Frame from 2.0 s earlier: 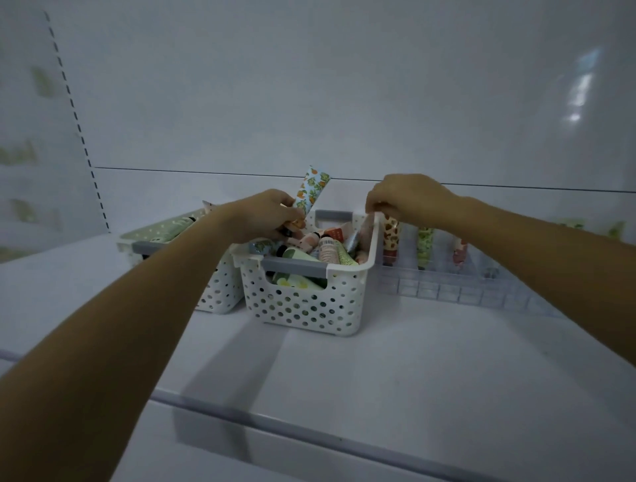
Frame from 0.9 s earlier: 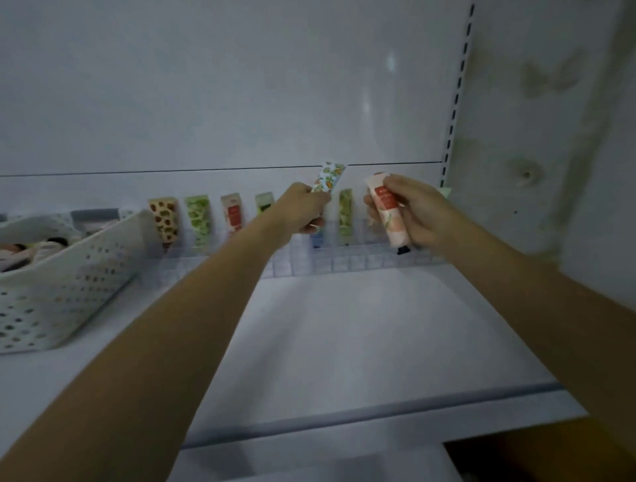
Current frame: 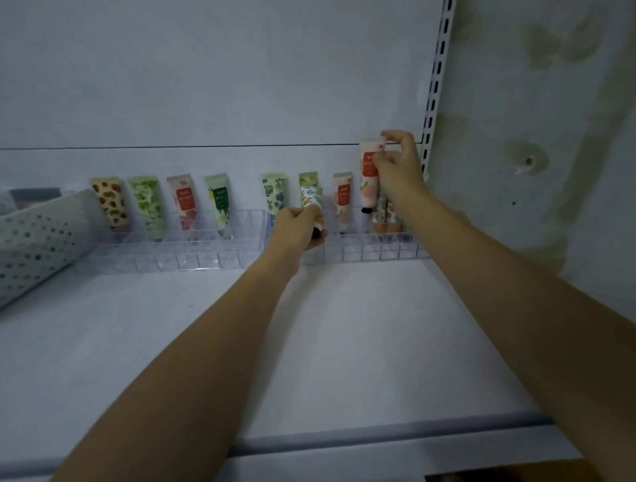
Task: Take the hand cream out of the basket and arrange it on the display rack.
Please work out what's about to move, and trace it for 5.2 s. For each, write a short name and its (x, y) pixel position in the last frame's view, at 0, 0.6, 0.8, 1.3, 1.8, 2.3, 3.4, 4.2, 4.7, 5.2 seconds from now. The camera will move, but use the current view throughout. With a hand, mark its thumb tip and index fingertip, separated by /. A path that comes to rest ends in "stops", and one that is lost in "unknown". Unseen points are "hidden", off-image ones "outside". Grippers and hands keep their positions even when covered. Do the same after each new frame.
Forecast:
light blue orange-print hand cream tube: (312, 207) (311, 208) (311, 208) (343, 199) (400, 195) (384, 205) stops
peach hand cream tube with red label: (371, 176) (357, 194) stops
light blue orange-print hand cream tube: hidden hidden hidden hidden hidden hidden hidden hidden (21, 224) (37, 159)
left hand: (317, 208)/(321, 218) (315, 208)/(311, 211) (316, 206)/(313, 212) (346, 194)/(345, 206) (338, 233)/(335, 229) (342, 247)/(338, 229) (95, 145)/(112, 142) outside/(4, 222) outside outside
right hand: (380, 154)/(382, 134) (370, 173)/(361, 160) (370, 172)/(364, 166) (352, 178)/(350, 190) (414, 181)/(414, 172) (397, 190)/(393, 178) (178, 213)/(177, 189) (2, 204)/(3, 201) (6, 233)/(9, 215) (29, 120)/(40, 133)

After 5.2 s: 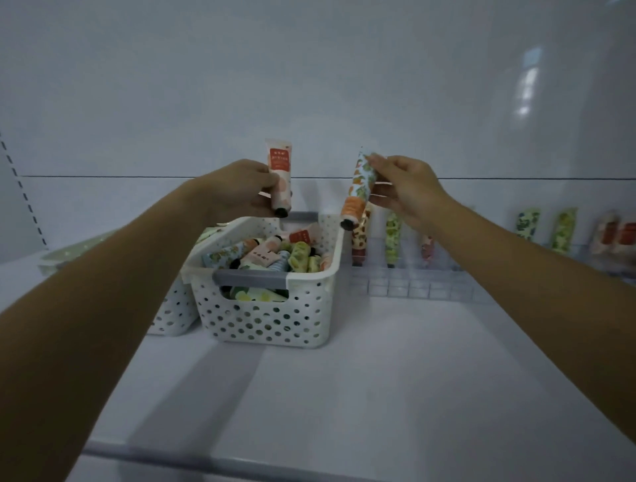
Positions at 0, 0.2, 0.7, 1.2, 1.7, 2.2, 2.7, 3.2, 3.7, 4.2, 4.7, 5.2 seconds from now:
peach hand cream tube with red label: (280, 178) (341, 174) (601, 218) outside outside outside (630, 267) (634, 228) (629, 243) stops
light blue orange-print hand cream tube: (359, 190) (420, 196) outside outside outside outside outside stops
left hand: (277, 181)/(286, 188) (338, 171)/(348, 183) (594, 213)/(594, 192) (623, 264)/(621, 250) (630, 272)/(633, 257) outside (631, 263)/(614, 241) (622, 236)/(632, 215) (620, 255)/(621, 239) (612, 241)/(610, 218) (527, 222)/(528, 191) (323, 196)/(323, 187)
right hand: (366, 156)/(369, 168) (424, 160)/(429, 156) outside outside outside outside outside outside outside outside outside/(628, 225) (381, 247)/(363, 214)

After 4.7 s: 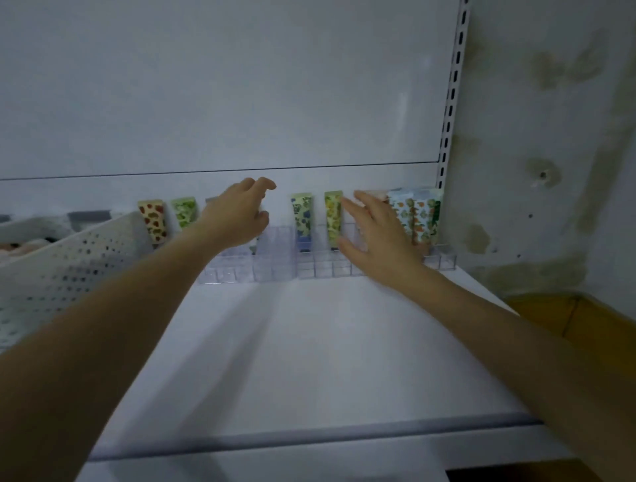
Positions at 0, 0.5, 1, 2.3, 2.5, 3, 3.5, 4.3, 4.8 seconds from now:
peach hand cream tube with red label: hidden (20, 253) (20, 253) (46, 166) (120, 170) (289, 200) (304, 232) (303, 231) (323, 204)
yellow-green hand cream tube: hidden hidden (26, 256) (83, 177) (161, 178) (387, 213) (373, 204) (347, 221) (347, 221)
left hand: (266, 206)/(272, 179) (49, 194)/(62, 185) (38, 242)/(51, 230) (40, 159)/(41, 166) (112, 164)/(118, 168) (287, 200)/(295, 185) (300, 226)/(307, 220) (299, 227)/(307, 220) (321, 202)/(325, 188)
right hand: (336, 238)/(341, 203) (69, 240)/(71, 209) (36, 234)/(53, 235) (83, 156)/(83, 171) (159, 157)/(161, 170) (385, 202)/(384, 202) (377, 194)/(393, 154) (354, 210)/(347, 179) (364, 276)/(365, 245)

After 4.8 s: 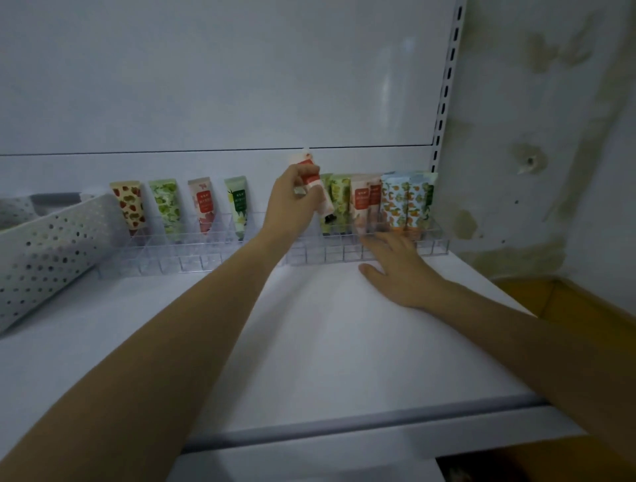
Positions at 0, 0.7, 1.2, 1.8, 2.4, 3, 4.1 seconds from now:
peach hand cream tube with red label: (316, 187) (377, 186) (377, 207) stops
left hand: (314, 185)/(318, 169) (380, 182)/(380, 170) (366, 172)/(370, 163) (173, 156)/(178, 154) outside outside outside
right hand: (358, 262)/(358, 230) (360, 262)/(358, 231) (359, 261)/(357, 231) (242, 229)/(245, 200) outside/(18, 205) outside/(2, 225) outside

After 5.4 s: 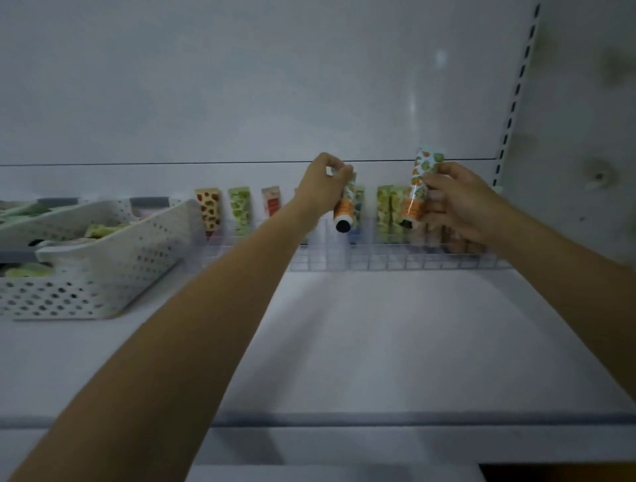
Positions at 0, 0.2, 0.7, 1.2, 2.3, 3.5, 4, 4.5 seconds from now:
light blue orange-print hand cream tube: (345, 204) (394, 219) (413, 237) (414, 238) (520, 202) (507, 225) (511, 234) (511, 234)
light blue orange-print hand cream tube: (420, 189) (462, 188) (481, 206) (472, 226) (481, 236) stops
left hand: (348, 164)/(343, 169) (380, 191)/(378, 186) (398, 220)/(390, 209) (398, 220)/(390, 209) (402, 254)/(409, 245) (402, 256)/(407, 247) (319, 184)/(325, 172) (106, 192)/(124, 181)
right hand: (419, 175)/(422, 175) (462, 175)/(462, 170) (480, 193)/(493, 156) (469, 221)/(464, 187) (490, 210)/(531, 178) (469, 242)/(496, 200) (373, 214)/(374, 174) (142, 209)/(141, 184)

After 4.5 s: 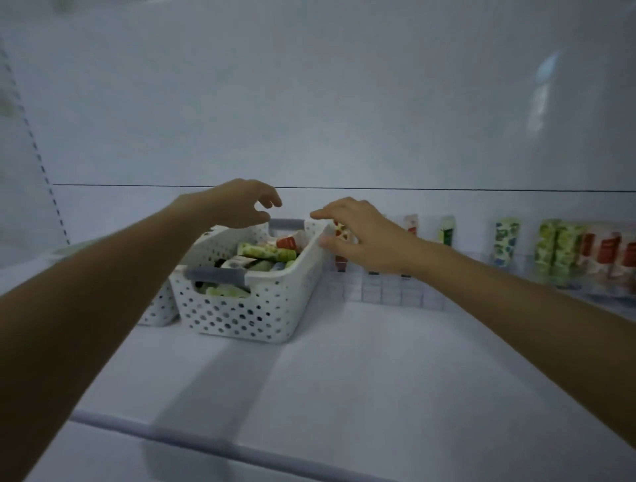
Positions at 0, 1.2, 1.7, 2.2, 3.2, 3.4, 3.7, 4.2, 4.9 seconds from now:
yellow-green hand cream tube: (266, 252) (243, 196) (257, 176) (415, 187) (583, 293) (561, 288) (563, 285) (572, 291) (595, 290)
peach hand cream tube with red label: hidden (236, 263) (280, 219) (471, 223) outside outside outside (635, 258) outside
left hand: (270, 216)/(280, 205) (246, 187)/(242, 184) (259, 153)/(262, 156) (412, 159)/(416, 168) (565, 269)/(547, 252) (545, 263)/(526, 248) (548, 260)/(528, 242) (561, 264)/(541, 247) (562, 266)/(544, 248)
right hand: (317, 236)/(309, 211) (242, 263)/(229, 258) (290, 188)/(287, 196) (465, 175)/(464, 178) outside outside outside outside/(629, 218) (584, 284)/(576, 256)

